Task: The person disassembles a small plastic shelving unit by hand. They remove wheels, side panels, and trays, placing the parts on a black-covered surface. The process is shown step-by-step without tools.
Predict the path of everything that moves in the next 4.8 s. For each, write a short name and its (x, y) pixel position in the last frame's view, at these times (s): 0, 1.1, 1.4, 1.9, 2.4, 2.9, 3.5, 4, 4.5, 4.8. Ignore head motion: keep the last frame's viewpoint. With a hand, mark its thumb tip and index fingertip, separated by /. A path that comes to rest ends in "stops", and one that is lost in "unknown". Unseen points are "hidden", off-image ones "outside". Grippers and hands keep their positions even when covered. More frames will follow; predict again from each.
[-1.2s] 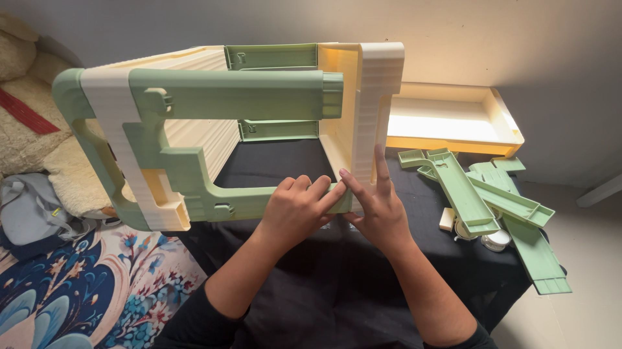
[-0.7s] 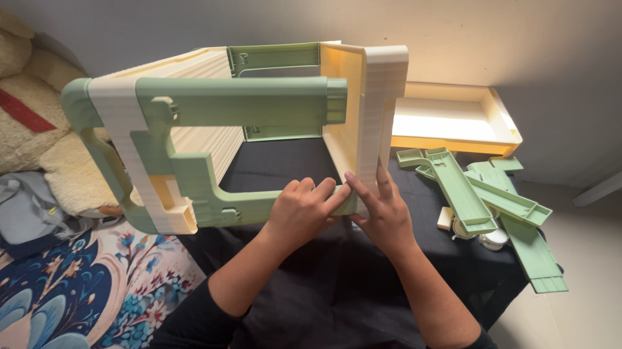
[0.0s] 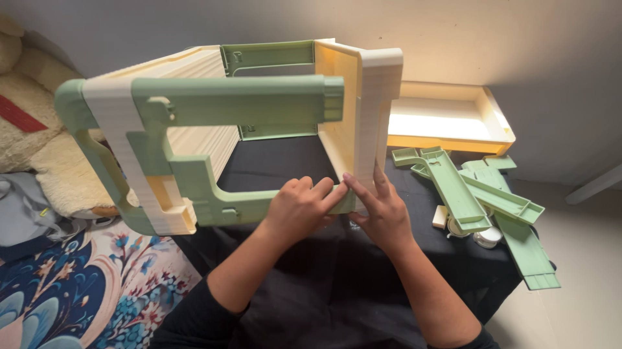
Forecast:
cream and green plastic shelving unit: (262, 134) (272, 137) (283, 141) (284, 143) (289, 147) (280, 144) stops
green L-shaped side panel: (248, 206) (297, 219) (304, 226) (324, 238) (334, 249) (374, 274) (453, 284) (451, 194) (453, 190) (446, 192)
green L-shaped side panel: (231, 102) (295, 183) stops
left hand: (329, 212)/(342, 182) (354, 243)/(371, 231) (362, 255)/(382, 245) (371, 272)/(391, 265) (382, 285)/(400, 277) outside/(446, 335) outside (459, 262)/(492, 256) (447, 236)/(486, 214) (442, 238)/(472, 211)
right hand: (349, 212)/(344, 175) (357, 206)/(366, 183) (357, 221)/(366, 202) (364, 232)/(362, 212) (367, 237)/(363, 218) (427, 276)/(434, 252) outside/(564, 328) (465, 271)/(490, 243) (461, 253)/(483, 222) (449, 251)/(484, 223)

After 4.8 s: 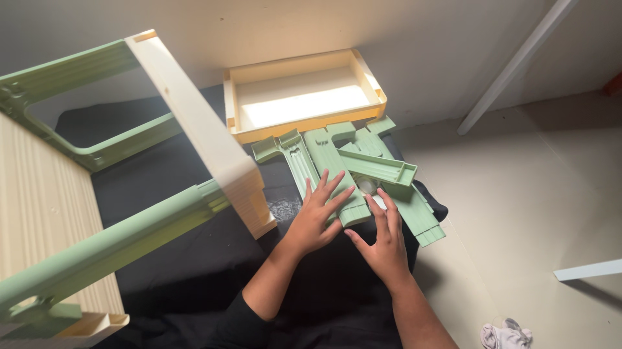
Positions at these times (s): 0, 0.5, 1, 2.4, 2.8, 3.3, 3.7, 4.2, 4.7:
cream and green plastic shelving unit: (107, 184) (107, 184) (107, 184) (87, 190) (92, 187) (65, 191) (57, 204) (37, 211) (36, 210)
green L-shaped side panel: (107, 247) (107, 247) (107, 247) (82, 254) (91, 240) (82, 245) (78, 258) (43, 277) outside
left hand: (337, 221)/(354, 188) (325, 216)/(319, 185) (322, 219)/(318, 197) (157, 235)/(143, 202) (147, 238)/(115, 206) outside outside outside outside
right hand: (346, 233)/(368, 196) (345, 225)/(353, 199) (349, 234)/(351, 203) (239, 190)/(232, 152) (217, 212)/(224, 159) (57, 294)/outside (49, 280)/outside (50, 293)/outside outside

